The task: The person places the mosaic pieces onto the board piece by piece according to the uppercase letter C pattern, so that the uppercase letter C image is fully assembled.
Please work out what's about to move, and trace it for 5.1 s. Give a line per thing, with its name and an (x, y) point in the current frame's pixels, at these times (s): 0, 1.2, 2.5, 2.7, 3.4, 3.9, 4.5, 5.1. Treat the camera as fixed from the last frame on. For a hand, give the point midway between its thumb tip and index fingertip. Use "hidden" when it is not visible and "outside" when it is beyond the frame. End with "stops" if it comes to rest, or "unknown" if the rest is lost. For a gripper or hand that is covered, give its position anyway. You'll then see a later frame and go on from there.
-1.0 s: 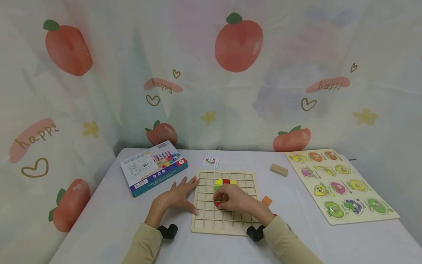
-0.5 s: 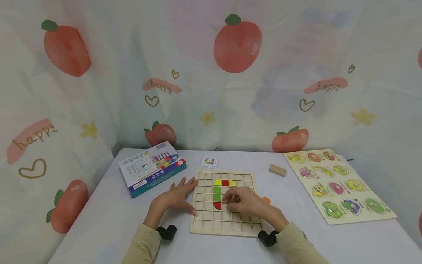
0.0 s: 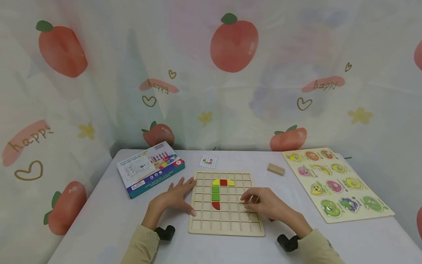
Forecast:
orange square mosaic tile: hidden hidden (233, 200) (227, 203) (225, 206) stops
right hand: (250, 203) (270, 198) (242, 199) (236, 202) (234, 205) (253, 207) (273, 210) (277, 217)

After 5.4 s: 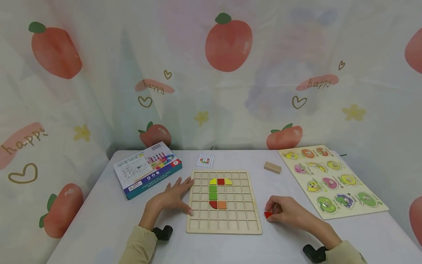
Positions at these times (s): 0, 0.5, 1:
red quarter-circle mosaic tile: (268, 215) (262, 209) (248, 202)
right hand: (273, 215) (266, 210) (254, 201)

